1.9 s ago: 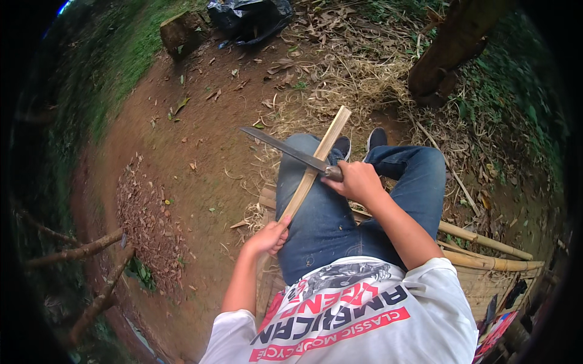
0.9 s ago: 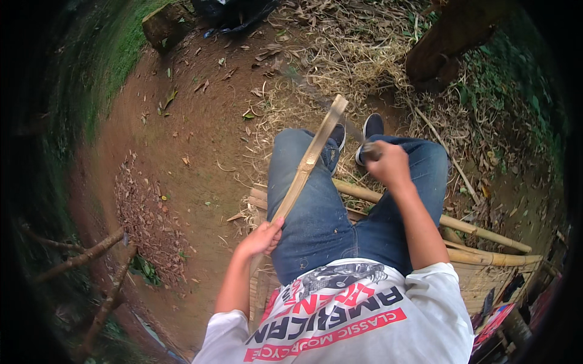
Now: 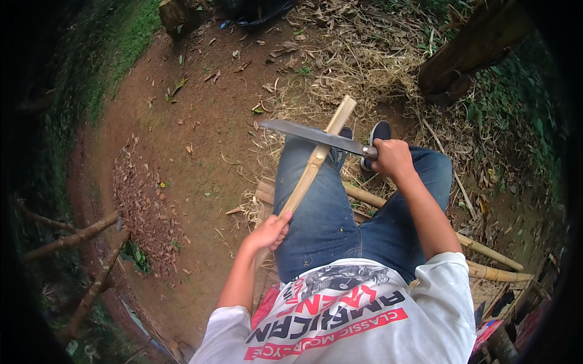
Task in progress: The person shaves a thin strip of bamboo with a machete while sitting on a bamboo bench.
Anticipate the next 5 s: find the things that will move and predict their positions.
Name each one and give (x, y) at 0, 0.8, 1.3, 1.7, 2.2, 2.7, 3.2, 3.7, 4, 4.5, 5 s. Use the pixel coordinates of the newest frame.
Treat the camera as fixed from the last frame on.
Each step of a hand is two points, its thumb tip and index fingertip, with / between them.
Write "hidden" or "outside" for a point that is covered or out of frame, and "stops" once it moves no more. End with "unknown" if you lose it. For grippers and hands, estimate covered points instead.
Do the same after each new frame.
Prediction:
bamboo strip: (304, 183) (304, 187) (308, 186) (307, 185) (310, 180) (308, 179) (298, 177) (294, 172) (288, 175) (297, 180) (296, 182)
machete: (323, 137) (332, 127) (342, 118) (352, 120) (360, 115) (366, 113) (398, 103) (388, 124) (379, 131) (375, 125) (309, 153)
left hand: (290, 210)/(278, 231) (292, 206)/(280, 228) (295, 204)/(282, 226) (292, 203)/(279, 226) (291, 201)/(276, 222) (290, 198)/(276, 220) (285, 201)/(270, 222) (281, 197)/(268, 220) (279, 199)/(271, 227) stops
right hand: (374, 160)/(379, 151) (375, 152)/(379, 148) (386, 149)/(389, 144) (393, 151)/(395, 143) (398, 146)/(401, 141) (399, 151)/(401, 144) (407, 145)/(410, 142) (395, 165)/(401, 161) (390, 170)/(403, 157) (382, 166)/(382, 178) (339, 170)/(361, 167)

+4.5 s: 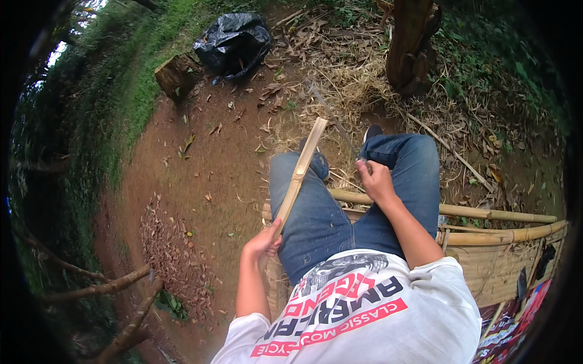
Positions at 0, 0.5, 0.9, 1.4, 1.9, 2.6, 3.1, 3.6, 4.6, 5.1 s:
bamboo strip: (291, 196) (291, 198) (296, 197) (292, 200) (291, 196) (292, 196) (286, 206) (281, 212) (283, 211) (321, 208)
machete: (341, 130) (296, 171) (313, 164) (303, 160) (345, 120) (356, 128) (382, 122) (385, 118) (380, 100) (374, 118)
left hand: (278, 217)/(272, 243) (281, 218)/(275, 240) (285, 216)/(275, 237) (283, 216)/(275, 238) (282, 213)/(275, 236) (283, 212)/(276, 237) (283, 211)/(279, 233) (290, 209)/(279, 209) (289, 208)/(291, 197) (325, 212)/(327, 198)
right hand: (356, 163)/(364, 174) (323, 178)/(344, 171) (344, 169)/(364, 161) (331, 168)/(351, 162) (360, 142)/(379, 145) (361, 155)/(374, 152) (375, 146)/(383, 151) (377, 144)/(383, 149) (366, 148)/(372, 151) (348, 165)/(358, 160)

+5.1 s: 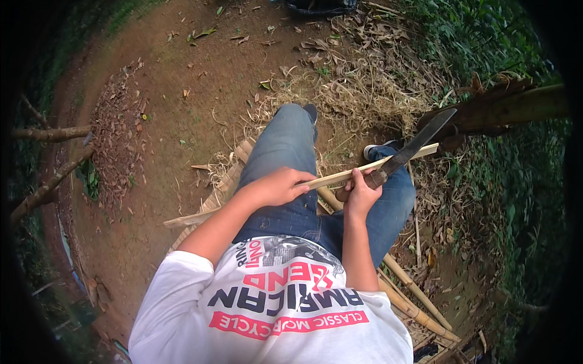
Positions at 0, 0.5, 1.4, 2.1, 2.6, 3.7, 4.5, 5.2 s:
bamboo strip: (305, 186) (308, 183) (305, 156) (299, 156) (295, 157) (301, 157) (301, 157) (292, 157)
machete: (407, 152) (410, 153) (281, 152) (287, 151) (289, 147) (311, 139) (317, 138) (318, 145)
left hand: (307, 192)/(316, 180) (248, 209)/(234, 204) (268, 183)/(260, 186) (267, 184)/(259, 187) (267, 184)/(258, 187) (271, 182)/(262, 185) (274, 181)/(263, 183) (271, 178)/(260, 180)
right hand: (356, 168)/(366, 171) (367, 163)/(376, 166) (307, 179)/(326, 180) (315, 177)/(336, 178) (315, 171)/(337, 174) (338, 164)/(358, 168) (326, 167)/(344, 177) (320, 164)/(340, 171)

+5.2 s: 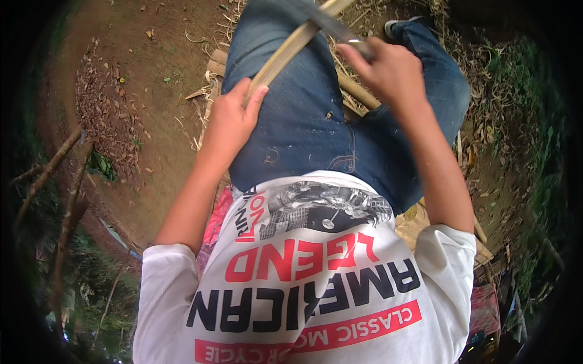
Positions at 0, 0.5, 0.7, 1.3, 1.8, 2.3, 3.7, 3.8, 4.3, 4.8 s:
bamboo strip: (290, 47) (297, 43) (308, 34) (318, 18) (316, 31) (323, 23) (330, 8) (338, 4) (337, 7) (348, 4)
machete: (326, 22) (263, 54) outside (279, 36) (313, 9) outside (272, 35) (312, 7) (263, 39) outside
left hand: (265, 87)/(252, 93) (263, 91)/(253, 95) (260, 93)/(246, 101) (262, 94)/(248, 100) (271, 90)/(258, 95) (273, 88)/(261, 93) (254, 94)/(240, 100) (249, 97)/(237, 103) (254, 91)/(241, 98) (262, 87)/(247, 96)
right hand: (337, 50)/(369, 56) (294, 80)/(333, 76) (378, 25)/(404, 42) (328, 60)/(362, 59) (352, 46)/(382, 52) (382, 30)/(409, 41) (314, 60)/(352, 53) (358, 40)/(389, 39) (301, 63)/(342, 52) (341, 37)/(370, 47)

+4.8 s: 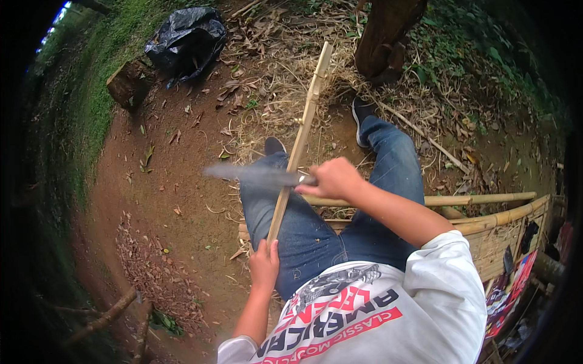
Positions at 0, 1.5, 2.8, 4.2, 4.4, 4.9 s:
bamboo strip: (294, 159) (287, 170) (297, 181) (294, 184) (293, 184) (293, 178)
machete: (269, 177) (284, 187) (312, 121) (322, 119) (320, 122) (328, 110)
right hand: (299, 192)/(321, 180) (306, 217)/(316, 215) (349, 156)/(349, 150) (362, 154)/(361, 147) (359, 161)/(359, 154) (355, 160)/(354, 153)

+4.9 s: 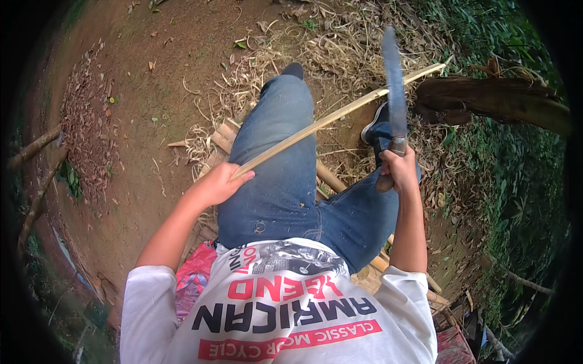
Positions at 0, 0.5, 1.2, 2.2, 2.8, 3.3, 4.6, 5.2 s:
machete: (397, 102) (387, 102) (380, 103) (367, 112) (368, 112) (362, 113) (378, 108) (332, 123)
right hand: (380, 158)/(383, 152) (386, 157)/(391, 151) (376, 160)/(382, 154) (370, 170)/(372, 162) (368, 177)/(372, 168) (363, 181)/(368, 173) (360, 161)/(366, 158) (339, 181)/(343, 172)

